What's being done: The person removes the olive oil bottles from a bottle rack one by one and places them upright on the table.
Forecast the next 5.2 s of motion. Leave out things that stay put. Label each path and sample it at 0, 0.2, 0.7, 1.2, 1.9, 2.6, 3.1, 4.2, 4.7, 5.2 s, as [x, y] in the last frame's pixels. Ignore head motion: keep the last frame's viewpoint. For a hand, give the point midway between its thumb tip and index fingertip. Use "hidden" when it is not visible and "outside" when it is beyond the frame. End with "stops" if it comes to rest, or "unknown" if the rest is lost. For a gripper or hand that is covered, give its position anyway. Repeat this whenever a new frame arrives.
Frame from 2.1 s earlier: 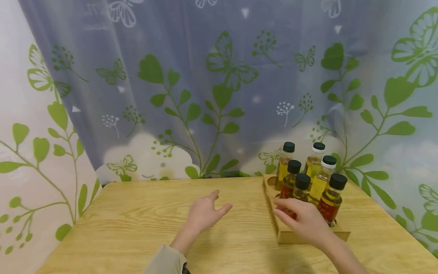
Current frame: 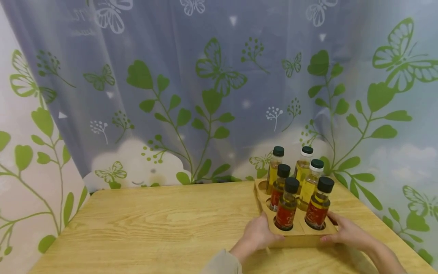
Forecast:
wooden bottle rack: [296, 219] [294, 219] [284, 221] [270, 223] [243, 227] [219, 230] [215, 231] stops
yellow oil bottle with white collar: [302, 169] [301, 169] [294, 170] [280, 173] [254, 174] [232, 175] stops
yellow oil bottle with white collar: [309, 186] [307, 186] [299, 188] [284, 190] [257, 193] [233, 195] stops
red-labeled oil bottle with black cap: [318, 205] [317, 206] [307, 208] [292, 211] [262, 216] [236, 220] [233, 221] stops
left hand: [273, 219] [272, 220] [261, 222] [246, 226] [219, 233] [195, 238] [190, 238] stops
right hand: [317, 219] [315, 219] [305, 220] [292, 223] [266, 227] [243, 232] [240, 232] [250, 187] [239, 174] [233, 173]

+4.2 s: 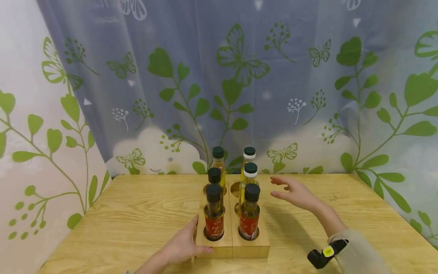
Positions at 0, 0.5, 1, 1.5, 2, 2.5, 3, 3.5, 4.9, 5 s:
yellow oil bottle with white collar: [247, 167] [247, 167] [247, 167] [247, 168] [248, 167] [255, 161] [275, 162] [301, 173] [322, 180] [322, 180]
right hand: [268, 182] [257, 167] [250, 167] [249, 170] [248, 170] [252, 160] [272, 154] [298, 163] [319, 169] [322, 170]

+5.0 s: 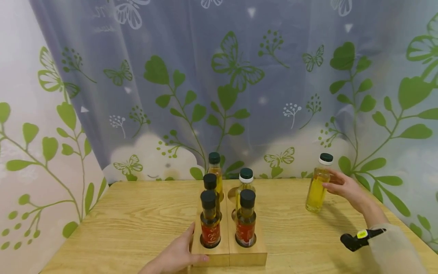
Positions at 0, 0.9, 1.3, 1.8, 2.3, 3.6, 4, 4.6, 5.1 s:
yellow oil bottle with white collar: [244, 195] [244, 195] [244, 195] [244, 195] [244, 195] [243, 194] [250, 185] [261, 178] [279, 182]
right hand: [319, 174] [302, 192] [279, 194] [257, 193] [246, 195] [241, 200] [246, 194] [258, 180] [276, 182]

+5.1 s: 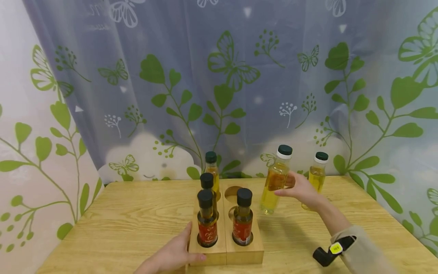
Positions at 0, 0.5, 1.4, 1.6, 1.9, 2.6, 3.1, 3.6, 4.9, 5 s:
yellow oil bottle with white collar: [276, 180] [297, 189] [324, 199] [326, 199] stops
right hand: [272, 181] [293, 186] [319, 196] [320, 197] [324, 197] [324, 198] [327, 197] [335, 214] [260, 207] [256, 207]

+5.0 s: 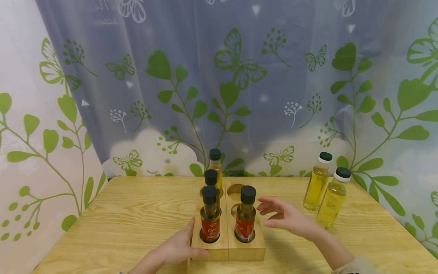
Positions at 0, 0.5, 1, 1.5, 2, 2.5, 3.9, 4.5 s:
red-labeled oil bottle with black cap: [245, 215] [245, 215] [245, 216] [245, 216] [247, 215] [250, 210] [286, 206] [309, 210]
right hand: [258, 206] [245, 211] [241, 212] [241, 213] [242, 213] [246, 206] [281, 200] [302, 205]

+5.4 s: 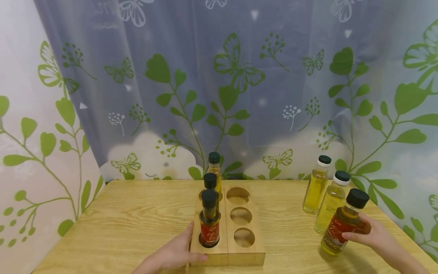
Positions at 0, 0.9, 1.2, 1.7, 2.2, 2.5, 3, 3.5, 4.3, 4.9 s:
red-labeled oil bottle with black cap: [343, 224] [353, 231] stops
right hand: [334, 214] [347, 224] [344, 224] [349, 223] unknown

